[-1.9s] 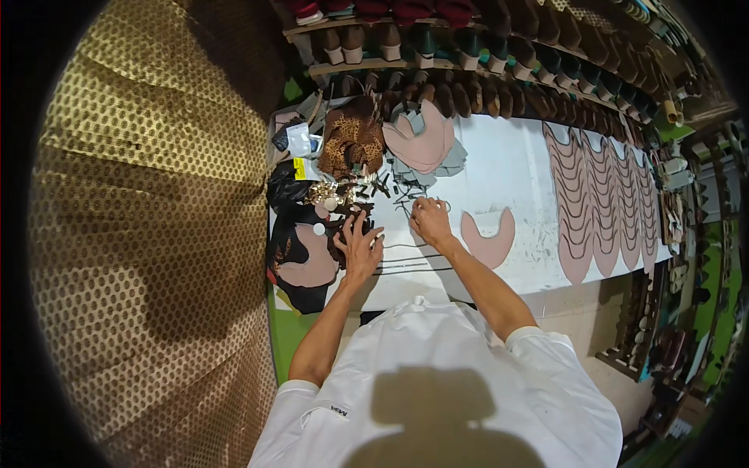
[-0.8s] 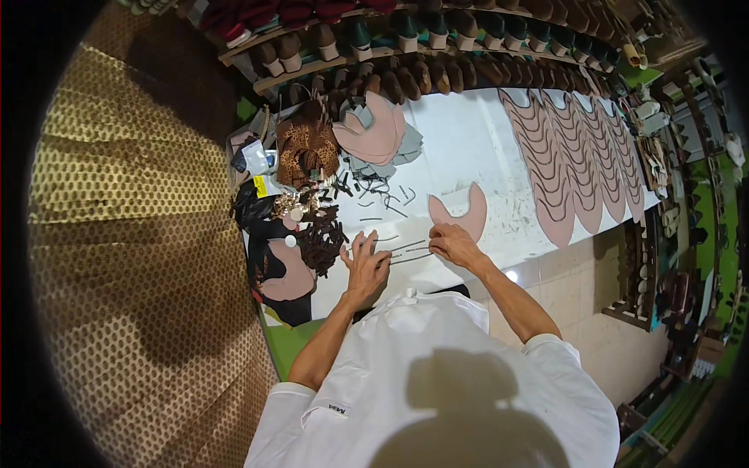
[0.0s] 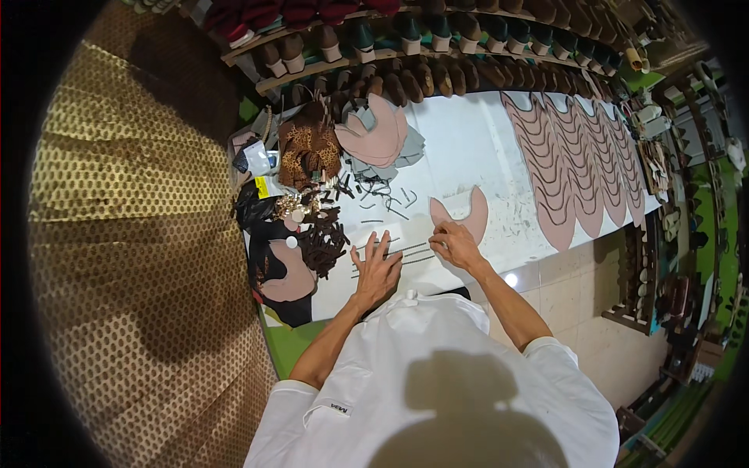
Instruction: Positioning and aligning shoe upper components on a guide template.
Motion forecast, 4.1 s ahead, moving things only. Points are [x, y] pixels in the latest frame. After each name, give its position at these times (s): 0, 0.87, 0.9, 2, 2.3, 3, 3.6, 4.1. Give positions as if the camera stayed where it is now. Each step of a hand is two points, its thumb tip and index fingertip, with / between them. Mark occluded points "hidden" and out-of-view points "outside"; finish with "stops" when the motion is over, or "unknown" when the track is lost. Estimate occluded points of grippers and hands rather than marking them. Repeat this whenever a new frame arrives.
thin black trim strip: hidden hidden hidden [391, 213] [388, 220] [377, 230] stops
left hand: [398, 266]/[400, 257] [348, 276]/[355, 269] [347, 276]/[355, 268] [392, 226]/[390, 203] [377, 227]/[378, 221] [351, 254]/[350, 249] [352, 256]/[350, 251] [353, 260]/[351, 255]
right hand: [434, 246]/[433, 242] [429, 242]/[429, 239] [429, 242]/[429, 239] [397, 216]/[401, 214] [402, 217]/[406, 215] [407, 237]/[407, 234] [404, 239]/[404, 236] [406, 243]/[408, 241]

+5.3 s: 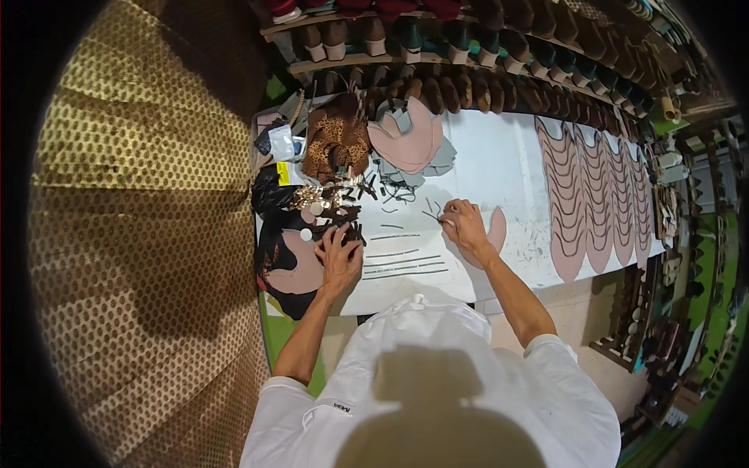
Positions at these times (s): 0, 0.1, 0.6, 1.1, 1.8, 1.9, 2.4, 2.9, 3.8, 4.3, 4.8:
short black trim strip: [432, 215] [433, 217] [435, 218] [422, 242] [431, 238] [434, 238] [431, 245] [434, 248] hidden hidden hidden
left hand: [359, 250]/[359, 244] [367, 239]/[367, 233] [367, 241]/[367, 235] [364, 250]/[364, 244] [413, 249]/[415, 243] [419, 248]/[421, 243] [420, 249]/[417, 250] [419, 256]/[418, 255] [376, 244]/[373, 240] [371, 248]/[368, 244] [364, 255]/[365, 249]
right hand: [444, 224]/[442, 222] [446, 220]/[445, 218] [445, 223]/[448, 222] [433, 238]/[434, 235] [448, 243]/[448, 236] [448, 242]/[448, 237] [445, 246]/[446, 244] [448, 246]/[450, 242] [424, 240]/[425, 236] [418, 243]/[419, 240] [431, 239]/[433, 236]

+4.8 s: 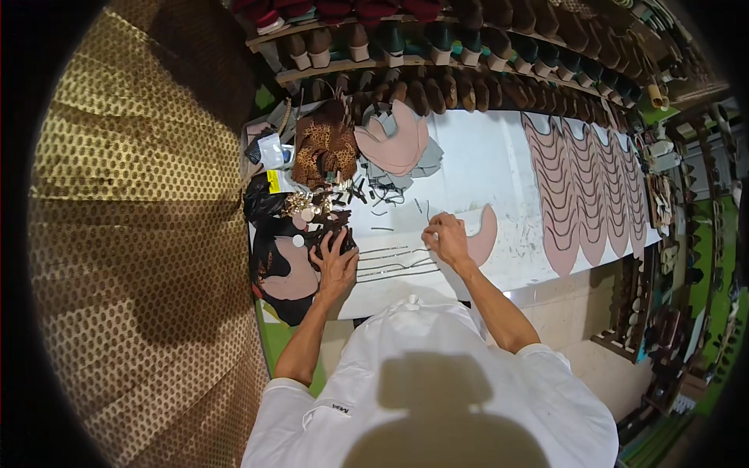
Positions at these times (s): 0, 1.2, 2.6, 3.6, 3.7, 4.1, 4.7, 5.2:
thin black trim strip: hidden hidden [398, 203] [400, 186] [400, 203] [387, 239] stops
left hand: [357, 259]/[358, 253] [400, 241]/[402, 237] [379, 229]/[378, 224] [394, 195]/[396, 186] [391, 213]/[394, 207] [373, 244]/[374, 240] [360, 251]/[358, 244] [362, 250]/[359, 246]
right hand: [423, 240]/[424, 237] [443, 238]/[442, 233] [402, 199]/[406, 195] [406, 174]/[405, 164] [410, 198]/[408, 190] [403, 238]/[402, 234] [421, 234]/[421, 230] [429, 214]/[430, 211]

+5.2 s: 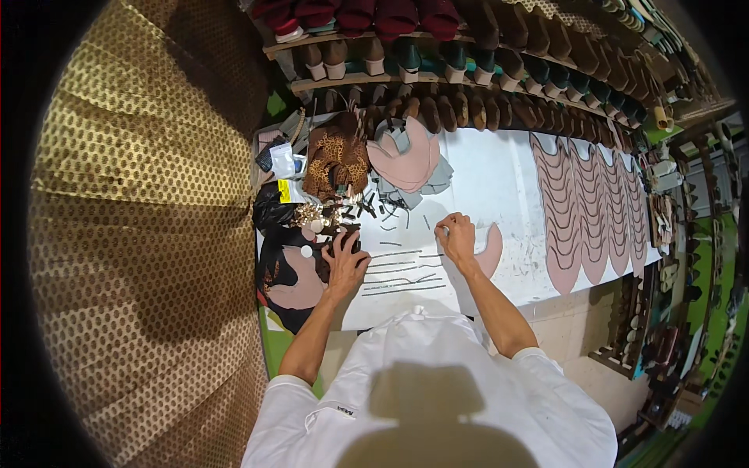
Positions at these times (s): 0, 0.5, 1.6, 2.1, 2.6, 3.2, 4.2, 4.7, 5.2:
short black trim strip: hidden hidden hidden hidden hidden hidden [404, 217] [408, 217] [441, 220]
left hand: [368, 262]/[366, 259] [386, 229]/[384, 223] [420, 253]/[420, 250] [375, 247]/[377, 242] [381, 233]/[382, 227] [368, 246]/[371, 242] [377, 235]/[377, 230] [371, 229]/[372, 224] [373, 236]/[375, 231]
right hand: [436, 230]/[438, 227] [398, 220]/[396, 215] [437, 250]/[435, 245] [440, 249]/[441, 246] [442, 222]/[442, 217] [410, 238]/[412, 237] [405, 224]/[410, 218] [416, 225]/[417, 222] [452, 220]/[453, 217]

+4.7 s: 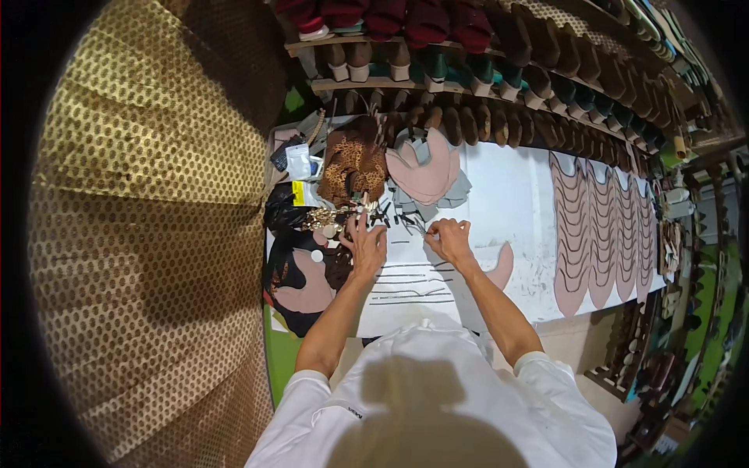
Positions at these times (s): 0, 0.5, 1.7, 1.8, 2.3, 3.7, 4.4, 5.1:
long black trim strip: [412, 302] [412, 302] [413, 301] [413, 301] [412, 300] [413, 299] [412, 302] [488, 292]
short black trim strip: [421, 229] [453, 234] [464, 232] stops
left hand: [383, 238]/[384, 233] [384, 244]/[387, 239] [372, 309]/[370, 304] [372, 307]/[370, 301] [372, 307]/[371, 302] [372, 307]/[371, 301] [371, 304]/[370, 300] [456, 269]/[457, 265]
right hand: [428, 237]/[430, 234] [465, 235]/[466, 231] [454, 298]/[456, 294] [453, 301]/[454, 297] [453, 303]/[455, 299] [450, 305]/[453, 300] [453, 302]/[455, 299] [517, 311]/[518, 309]

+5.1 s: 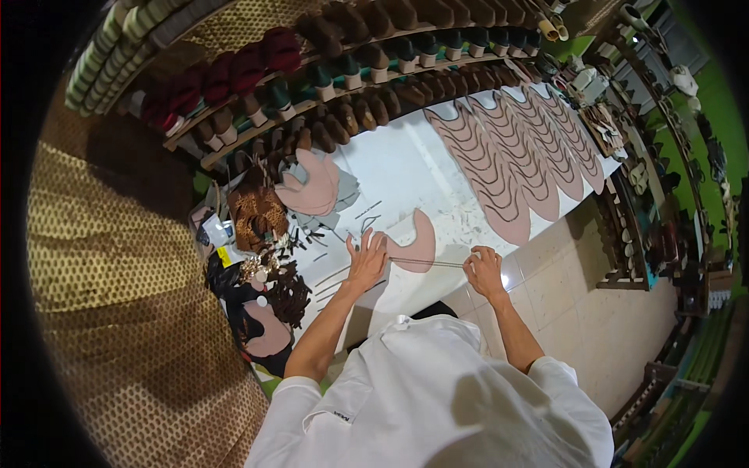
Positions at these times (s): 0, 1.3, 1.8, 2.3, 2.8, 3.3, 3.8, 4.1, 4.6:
long black trim strip: [426, 262] [394, 244] [387, 243] [386, 245] [390, 238] [392, 239] stops
right hand: [466, 266]/[468, 264] [396, 248]/[398, 246] [382, 237]/[386, 234] [382, 236]/[385, 234] [391, 238]/[391, 231] [399, 240]/[401, 239] [398, 243]/[401, 243] stops

